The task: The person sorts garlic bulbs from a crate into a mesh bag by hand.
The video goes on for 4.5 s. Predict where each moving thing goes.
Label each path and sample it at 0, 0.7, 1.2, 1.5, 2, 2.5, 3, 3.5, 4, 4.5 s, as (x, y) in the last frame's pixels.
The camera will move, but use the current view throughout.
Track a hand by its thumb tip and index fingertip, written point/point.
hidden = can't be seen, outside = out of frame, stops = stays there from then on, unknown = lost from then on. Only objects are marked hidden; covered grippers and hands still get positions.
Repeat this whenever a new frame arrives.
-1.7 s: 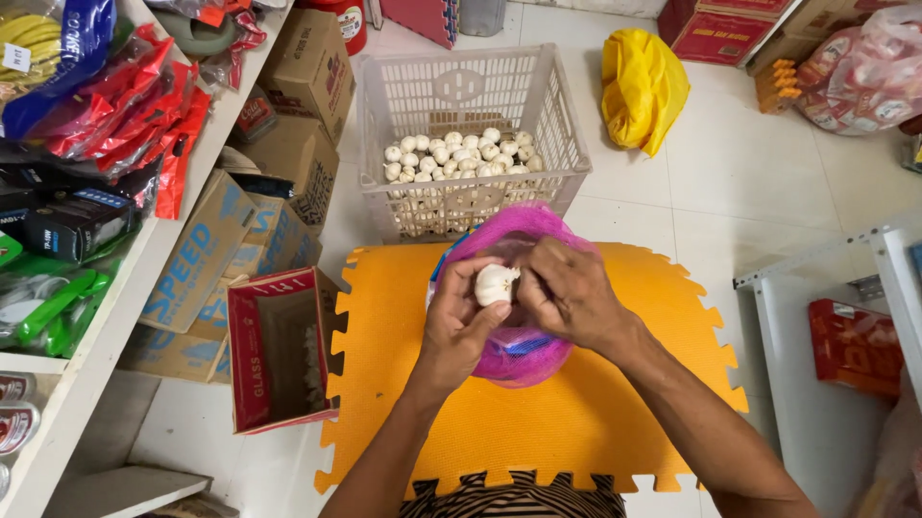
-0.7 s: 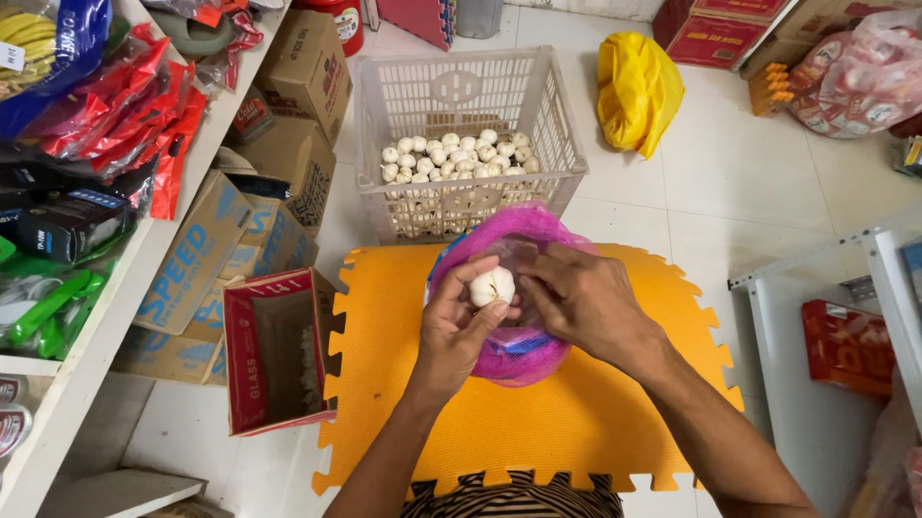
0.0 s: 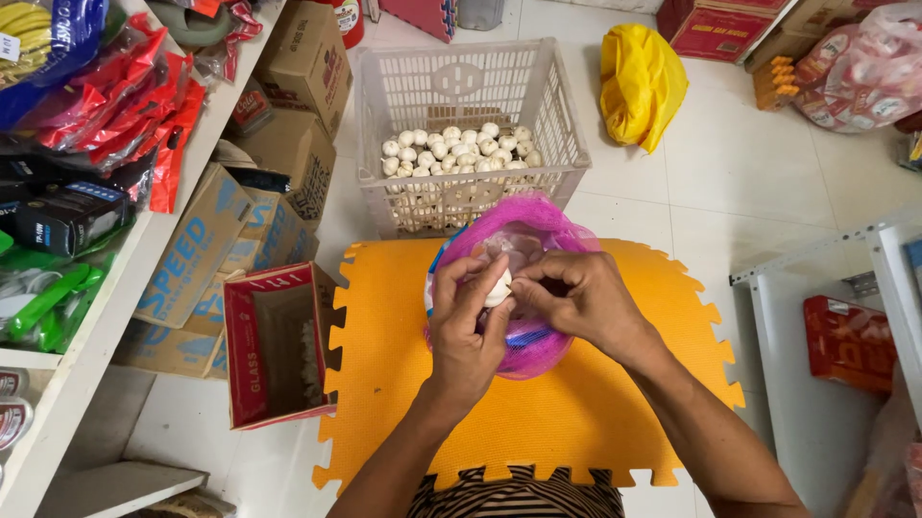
left hand: (508, 303)/(504, 259) (510, 301)/(503, 259) (505, 302)/(499, 262) (499, 301)/(494, 261) (505, 303)/(489, 258) (507, 300)/(501, 254) (507, 300)/(502, 255) (500, 299)/(491, 251) (486, 290)/(483, 248) (493, 298)/(498, 244)
right hand: (519, 286)/(516, 281) (518, 286)/(520, 278) (523, 284)/(529, 273) (534, 270)/(545, 258) (525, 279)/(523, 265) (520, 283)/(518, 268) (519, 286)/(527, 276) (531, 281)/(539, 267) (527, 280)/(516, 251) (505, 310)/(478, 262)

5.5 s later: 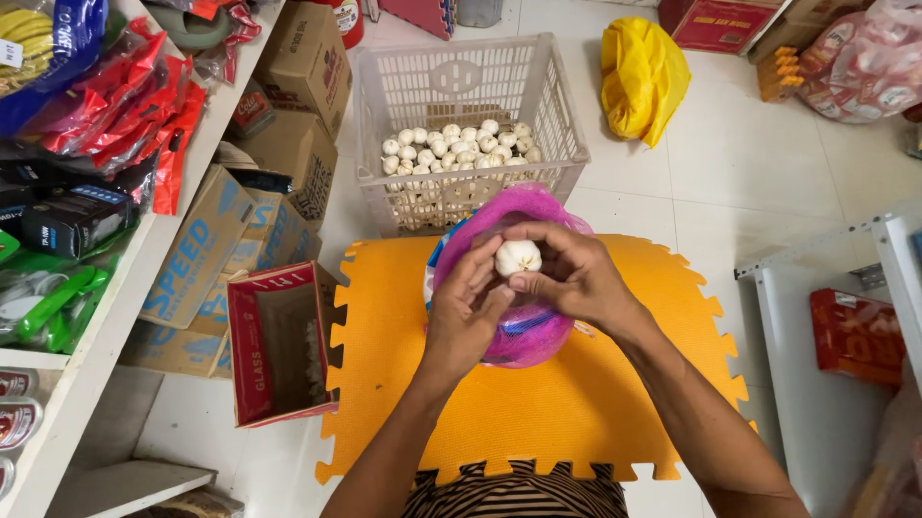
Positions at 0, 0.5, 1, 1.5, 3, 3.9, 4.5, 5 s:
white garlic bulb: (517, 259) (516, 268) (519, 257) (511, 263) (504, 269) stops
left hand: (510, 290)/(498, 238) (501, 280)/(495, 259) (509, 284)/(499, 240) (509, 285)/(501, 241) (487, 286)/(495, 248) (489, 284)/(495, 257) (494, 285)/(499, 252) (485, 282)/(487, 252)
right hand: (515, 282)/(508, 238) (518, 295)/(504, 244) (542, 260)/(514, 229) (524, 277)/(513, 244) (504, 301)/(500, 249) (502, 301)/(489, 250) (499, 299)/(492, 251) (500, 293)/(499, 250)

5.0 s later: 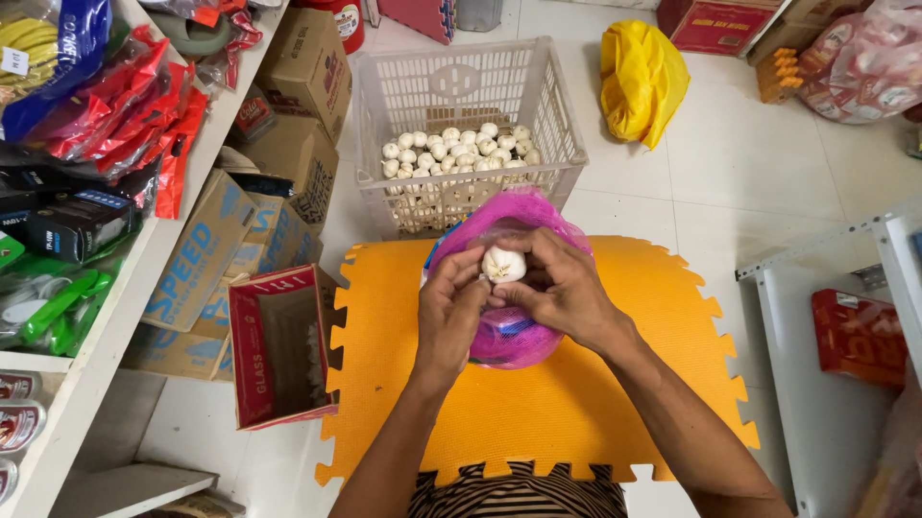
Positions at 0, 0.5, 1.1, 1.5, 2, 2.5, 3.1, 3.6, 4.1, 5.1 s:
left hand: (483, 281)/(486, 250) (491, 274)/(484, 272) (476, 269)/(469, 270) (485, 274)/(482, 257) (495, 273)/(489, 266) (482, 269)/(477, 264) (496, 270)/(489, 260) (500, 273)/(488, 262) (494, 271)/(483, 268) (501, 271)/(500, 248)
right hand: (498, 291)/(497, 248) (504, 287)/(511, 250) (513, 297)/(522, 254) (506, 288)/(515, 247) (509, 290)/(515, 252) (512, 289)/(522, 247) (508, 290)/(519, 254) (510, 286)/(521, 247) (507, 286)/(519, 248) (506, 291)/(510, 250)

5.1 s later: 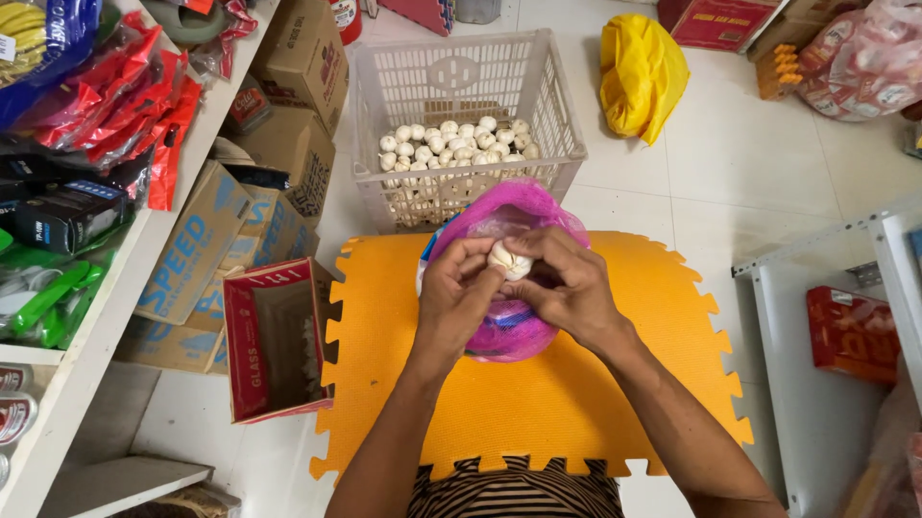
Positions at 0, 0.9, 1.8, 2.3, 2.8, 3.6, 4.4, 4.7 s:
left hand: (500, 267)/(499, 243) (498, 270)/(502, 241) (486, 260)/(486, 261) (493, 255)/(488, 257) (490, 265)/(488, 243) stops
right hand: (504, 287)/(509, 246) (501, 288)/(510, 253) (510, 277)/(516, 229) (507, 279)/(517, 235) (507, 278)/(526, 234) (507, 280)/(512, 229) stops

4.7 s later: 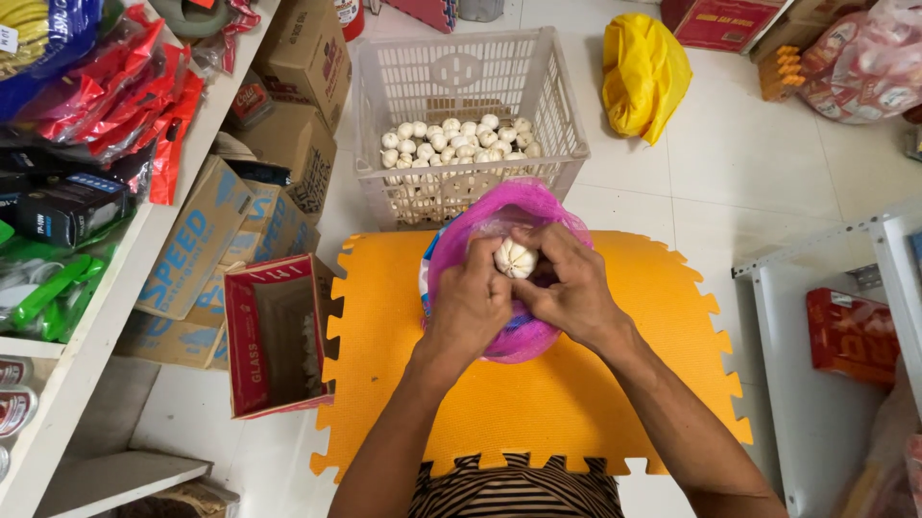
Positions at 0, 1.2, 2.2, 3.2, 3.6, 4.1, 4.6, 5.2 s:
white garlic bulb: (516, 258) (515, 258) (515, 258) (503, 263) (502, 272) (515, 249) (518, 249) (522, 245)
left hand: (497, 272)/(497, 239) (503, 272)/(499, 240) (504, 261)/(502, 231) (486, 242)/(493, 241) (485, 246)/(494, 250) (489, 255)/(494, 233) (489, 253)/(488, 251) (521, 271)/(504, 232)
right hand: (509, 277)/(517, 232) (504, 275)/(517, 240) (510, 280)/(524, 235) (510, 283)/(507, 244) (517, 288)/(491, 262) (520, 271)/(515, 228) (519, 272)/(517, 229) (535, 249)/(524, 213)

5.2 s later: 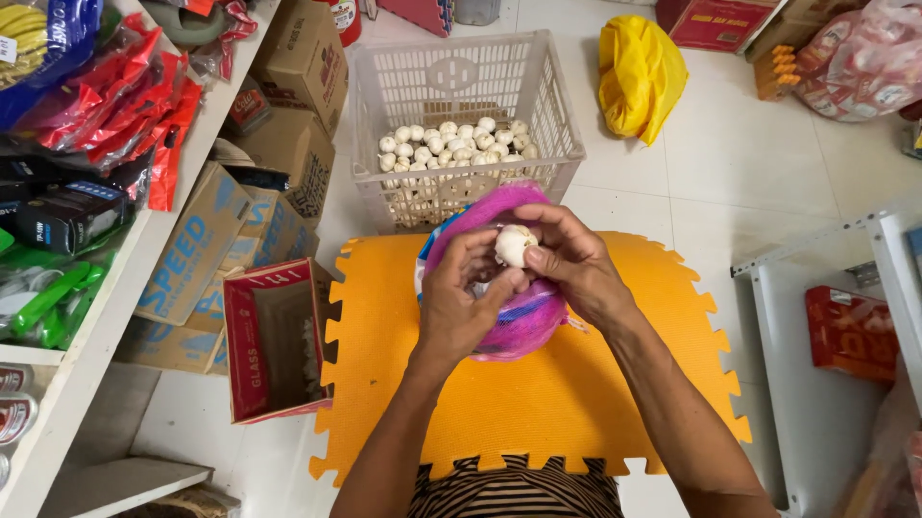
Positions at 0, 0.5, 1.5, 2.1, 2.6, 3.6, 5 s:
white garlic bulb: (516, 246) (515, 250) (513, 260) (510, 268) (518, 258) (514, 252) (507, 247)
left hand: (515, 272)/(498, 234) (498, 262)/(497, 249) (490, 251)/(494, 240) (481, 248)/(480, 249) (477, 248)/(474, 251) (491, 259)/(493, 242) (490, 265)/(488, 239)
right hand: (529, 251)/(518, 214) (525, 250)/(509, 231) (513, 283)/(515, 202) (514, 297)/(507, 226) (521, 278)/(523, 232) (511, 280)/(509, 226) (515, 263)/(508, 230)

